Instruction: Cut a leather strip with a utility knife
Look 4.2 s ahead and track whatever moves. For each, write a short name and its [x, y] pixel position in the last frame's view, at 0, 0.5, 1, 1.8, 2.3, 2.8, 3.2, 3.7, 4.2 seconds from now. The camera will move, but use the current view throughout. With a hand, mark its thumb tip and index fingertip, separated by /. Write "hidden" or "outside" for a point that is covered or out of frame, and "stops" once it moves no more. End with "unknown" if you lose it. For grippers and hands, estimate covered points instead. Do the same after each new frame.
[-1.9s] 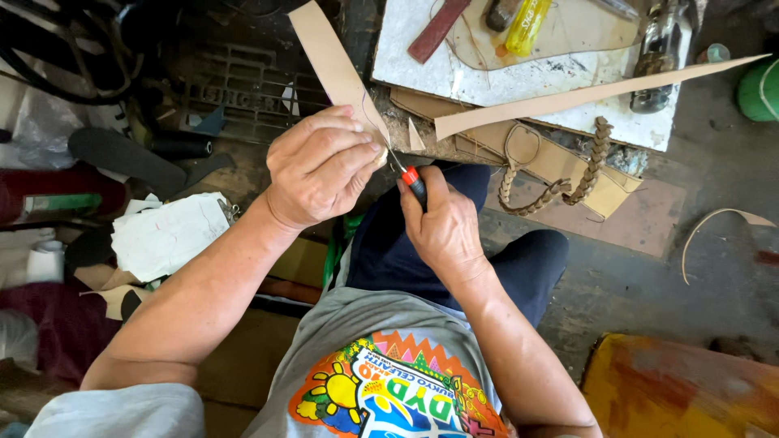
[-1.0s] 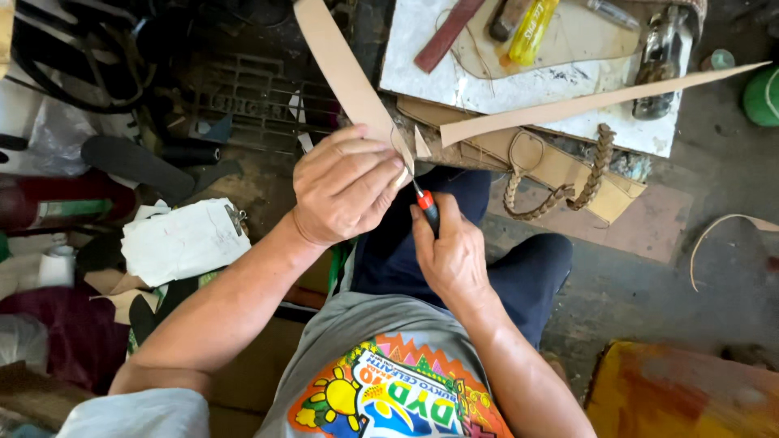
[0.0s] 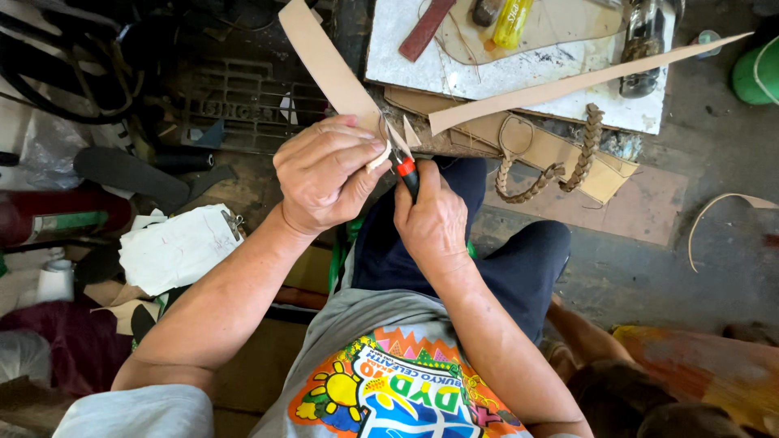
red and black utility knife: [405, 168] [414, 172] [427, 199] [419, 188] [406, 177] [424, 189] [417, 182] [409, 172] [408, 166]
right hand: [401, 180]/[413, 171] [403, 185]/[412, 181] [418, 209]/[429, 203] [414, 197]/[424, 189] [400, 186]/[410, 181] [416, 205]/[423, 209] [408, 194]/[415, 195] [400, 181]/[406, 180] [398, 183]/[404, 183]

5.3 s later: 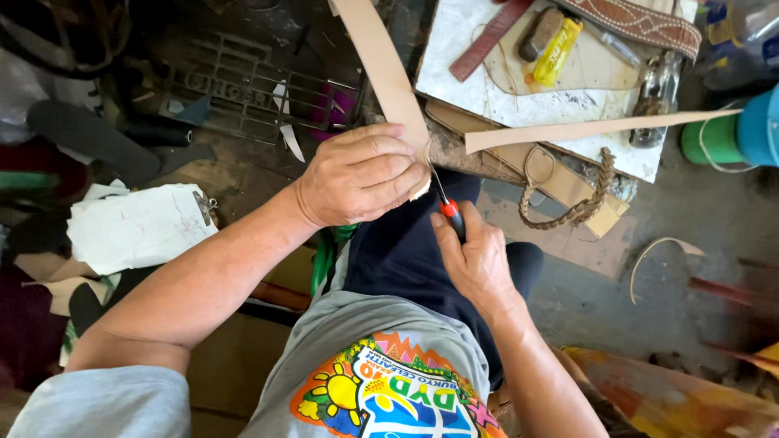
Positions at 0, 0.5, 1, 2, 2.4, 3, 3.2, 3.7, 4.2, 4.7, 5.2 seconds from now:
red and black utility knife: [449, 209] [459, 214] [453, 209] [439, 202] [434, 198] [445, 209] [451, 200] [440, 204] [434, 200] [427, 200] [418, 195]
wide tan leather strip: [383, 67] [383, 72] [380, 72] [379, 75] [381, 77] [373, 65] [374, 73] [377, 62] [376, 63] [375, 65] [394, 81]
left hand: [422, 188]/[428, 174] [419, 191]/[424, 176] [417, 189]/[424, 172] [415, 181]/[417, 171] [416, 180]/[418, 173] [445, 196]/[442, 180] [447, 193]/[443, 173] [431, 189]/[433, 170] [429, 183]/[428, 172] [431, 181]/[427, 175] [443, 183]/[441, 166]
right hand: [439, 219]/[447, 224] [448, 221]/[459, 221] [440, 214]/[453, 219] [426, 205]/[438, 217] [420, 201]/[430, 214] [430, 205]/[429, 216] [431, 202]/[434, 219] [426, 204]/[429, 217] [423, 200]/[422, 210] [417, 185]/[416, 183] [406, 202]/[409, 198]

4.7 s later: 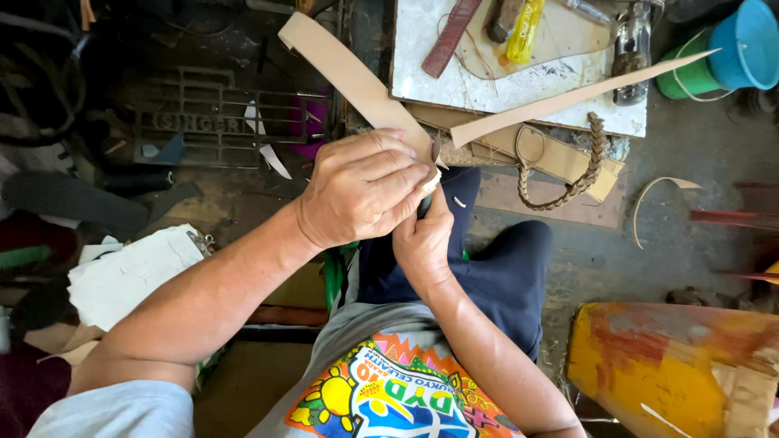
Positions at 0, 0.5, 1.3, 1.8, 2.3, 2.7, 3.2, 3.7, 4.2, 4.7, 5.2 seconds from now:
red and black utility knife: [427, 198] [416, 193] [411, 174] [396, 196] [399, 194] [414, 185] [413, 204] [400, 284] [465, 205] [441, 196] [434, 198]
wide tan leather strip: [352, 78] [374, 91] [391, 92] [330, 109] [317, 97] [331, 97] [334, 120] [298, 122] [395, 213] [403, 222] [406, 226]
left hand: [433, 184]/[426, 178] [445, 184]/[438, 166] [441, 167]/[429, 152] [425, 201]/[415, 183] [417, 198]/[407, 182] [412, 205]/[408, 190] [308, 118]/[294, 99] [312, 142]/[306, 108] [401, 171]/[414, 174] [404, 159]/[416, 176] [399, 150]/[413, 182]
right hand: [414, 186]/[412, 183] [406, 203]/[408, 198] [401, 191]/[405, 185] [388, 211]/[391, 201] [394, 206]/[401, 200] [403, 198]/[406, 201] [385, 239]/[381, 237] [379, 302]/[382, 301] [453, 215]/[444, 199] [439, 212]/[435, 190] [432, 212]/[431, 193]

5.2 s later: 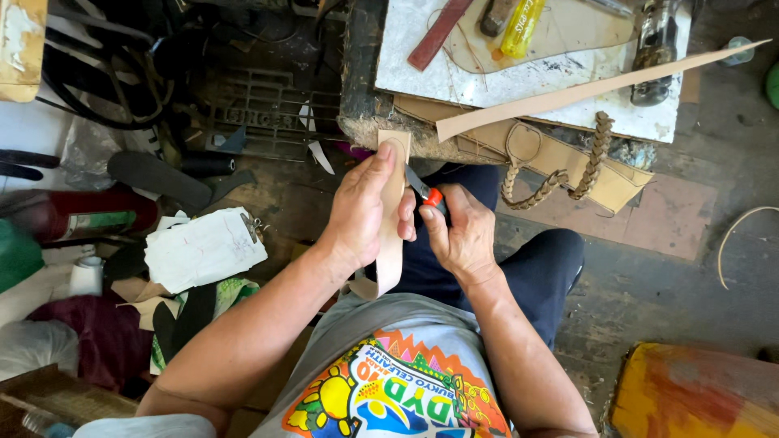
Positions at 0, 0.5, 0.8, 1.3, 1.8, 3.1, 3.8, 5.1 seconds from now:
red and black utility knife: [432, 197] [427, 195] [426, 188] [422, 179] [423, 174] [423, 185] [439, 173] [415, 166]
wide tan leather strip: [391, 219] [390, 220] [389, 218] [388, 215] [383, 215] [345, 206] [342, 199] [339, 192]
left hand: [387, 145]/[403, 177] [387, 143]/[399, 177] [387, 140]/[400, 177] [387, 140]/[406, 181] [386, 138]/[405, 183] [392, 150]/[378, 192] [391, 154]/[372, 193] [383, 154]/[367, 194]
right hand: [426, 210]/[433, 193] [419, 206]/[427, 194] [413, 200]/[427, 187] [416, 193]/[426, 175] [414, 187]/[423, 173] [414, 198]/[426, 198] [436, 182]/[435, 194] [411, 176]/[425, 192]

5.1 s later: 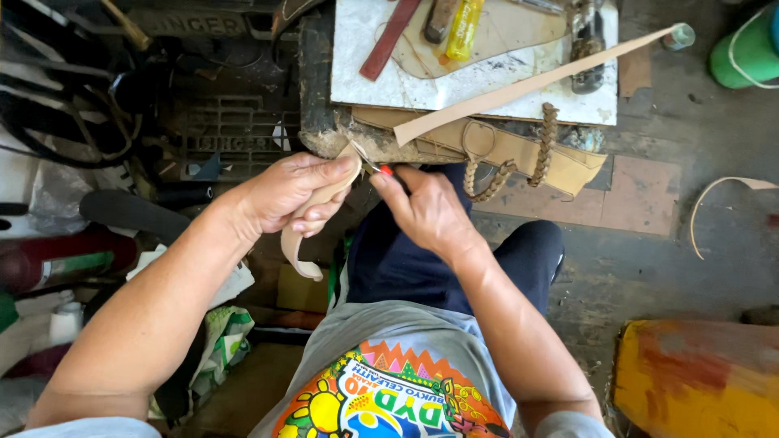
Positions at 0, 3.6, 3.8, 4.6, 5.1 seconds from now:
red and black utility knife: [382, 172] outside outside [492, 154] [476, 178]
wide tan leather strip: [310, 204] outside outside [333, 140] [285, 141]
right hand: [379, 181]/[395, 196] outside outside [433, 162]/[451, 165] [430, 173]/[427, 182]

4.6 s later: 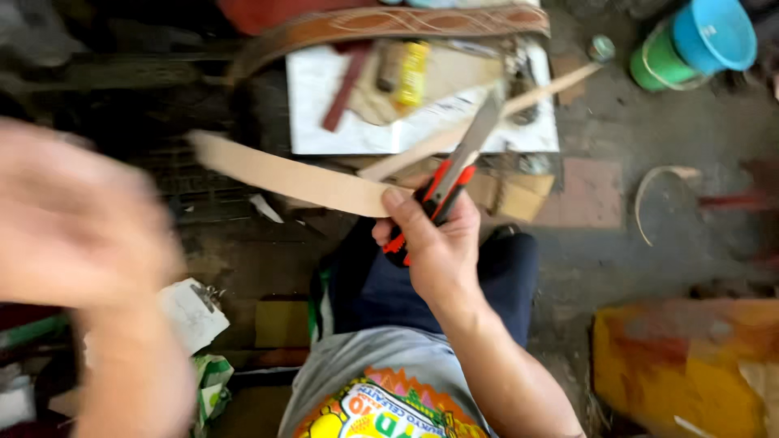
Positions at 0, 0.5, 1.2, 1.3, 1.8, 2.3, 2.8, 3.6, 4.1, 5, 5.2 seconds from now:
red and black utility knife: [448, 180] [437, 202] [379, 223] [377, 219] [371, 222] [370, 218] [369, 201] [375, 220] [366, 202] [364, 203] [357, 199]
wide tan leather strip: [304, 181] [257, 185] [254, 183] [256, 184] [261, 186] [263, 187] [249, 180] [241, 179] [243, 171] [247, 159] [249, 159]
right hand: [398, 192]/[414, 193] [396, 201]/[394, 209] [371, 233]/[377, 220] [369, 229]/[375, 216] [362, 234]/[369, 222] [365, 226]/[374, 221] [359, 210]/[369, 209] [365, 225]/[373, 230] [352, 206]/[363, 213] stops

